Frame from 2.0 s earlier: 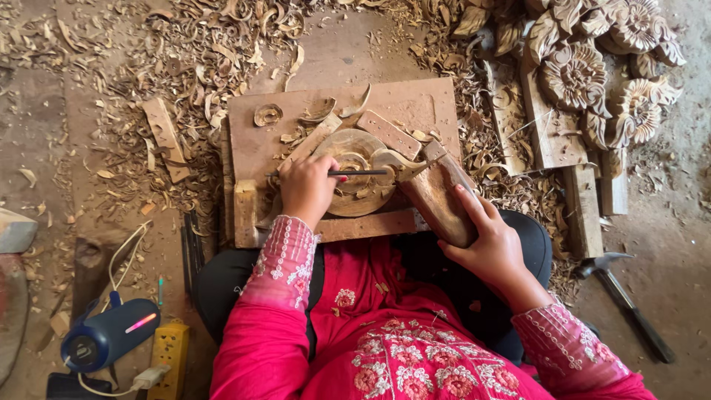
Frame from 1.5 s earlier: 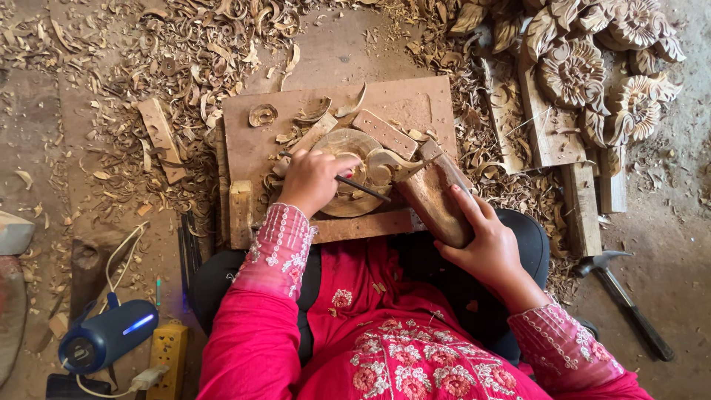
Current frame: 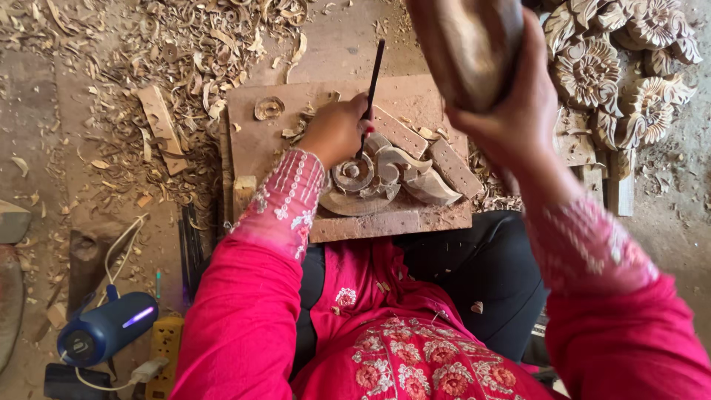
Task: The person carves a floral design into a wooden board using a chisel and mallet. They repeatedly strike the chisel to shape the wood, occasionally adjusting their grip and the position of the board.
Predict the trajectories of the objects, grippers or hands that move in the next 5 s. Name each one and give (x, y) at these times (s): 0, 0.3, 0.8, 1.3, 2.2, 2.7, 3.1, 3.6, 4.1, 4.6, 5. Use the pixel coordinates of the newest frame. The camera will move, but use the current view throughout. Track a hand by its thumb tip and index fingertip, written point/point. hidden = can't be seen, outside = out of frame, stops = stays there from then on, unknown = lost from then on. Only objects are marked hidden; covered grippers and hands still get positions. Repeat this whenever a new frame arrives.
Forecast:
wooden mallet: (469, 50) (440, 36) (474, 70) (501, 73) (464, 110) (437, 150) (476, 196) (487, 259) (491, 262) (408, 340) (434, 354)
thin metal chisel: (371, 98) (373, 94) (328, 105) (382, 104) (300, 132) (285, 165) (306, 206) (323, 226) (369, 228) (360, 214) (361, 232)
left hand: (368, 123)/(368, 110) (368, 124)/(365, 116) (336, 119)/(338, 115) (372, 131)/(370, 125) (321, 142)/(313, 140) (310, 157)/(306, 158) (330, 187)/(324, 190) (344, 187)/(339, 191) (379, 203)/(364, 205) (369, 201)/(364, 198) (367, 206)/(355, 207)
right hand: (455, 111)/(520, 20) (450, 94)/(486, 1) (473, 132)/(529, 48) (484, 137)/(564, 59) (466, 163)/(533, 83) (453, 189)/(512, 117) (474, 224)/(532, 161) (474, 261)/(526, 201) (477, 274)/(528, 216) (428, 345)/(421, 322) (446, 350)/(453, 336)

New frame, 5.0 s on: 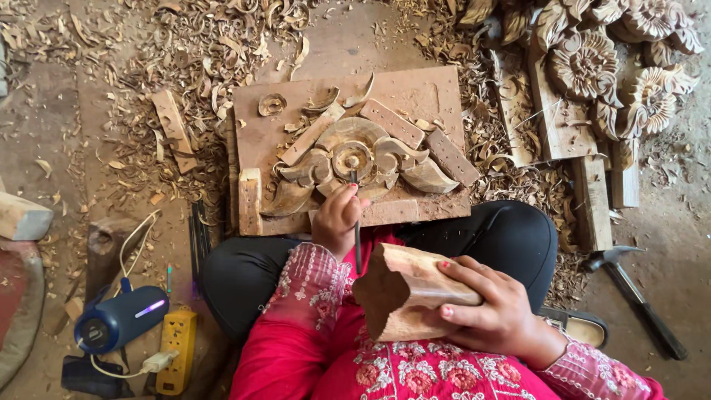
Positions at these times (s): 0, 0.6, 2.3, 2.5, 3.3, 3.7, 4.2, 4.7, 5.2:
wooden mallet: (411, 293) (425, 266) (314, 296) (314, 296) (314, 296) (332, 285) (361, 262) (377, 255) (371, 258)
thin metal chisel: (357, 222) hidden hidden hidden hidden (176, 249) (177, 231) hidden hidden
left hand: (363, 197)/(352, 198) (282, 154)/(280, 158) (197, 276)/(195, 275) (199, 276)/(196, 275) (207, 277)/(206, 276) (186, 257)/(179, 255) (183, 242)/(173, 238) (198, 253)/(197, 254) (215, 245)/(210, 249)
right hand: (436, 327)/(439, 304) (449, 305)/(457, 252) (347, 190)/(336, 179) (351, 187)/(342, 185) (393, 104)/(396, 80) (438, 237)/(479, 177) (455, 237)/(504, 195) (468, 238)/(518, 196) (462, 238)/(513, 198)

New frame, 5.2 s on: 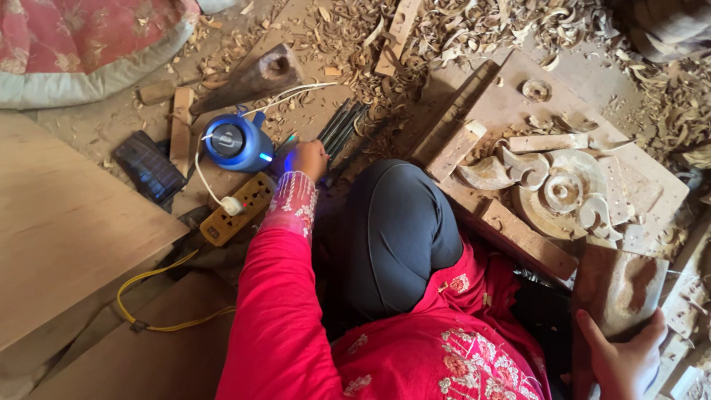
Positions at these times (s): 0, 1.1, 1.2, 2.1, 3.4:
wooden mallet: (618, 293) outside outside outside outside
thin metal chisel: hidden (368, 46) (394, 53) (601, 115) (595, 129)
left hand: (330, 156)/(323, 155) (391, 83)/(385, 82) (468, 83)/(469, 76) (595, 139)/(590, 132) (581, 153)/(575, 149)
right hand: (581, 316)/(657, 318) (586, 291)/(652, 271) (586, 289)/(652, 269) (578, 294)/(649, 270) outside

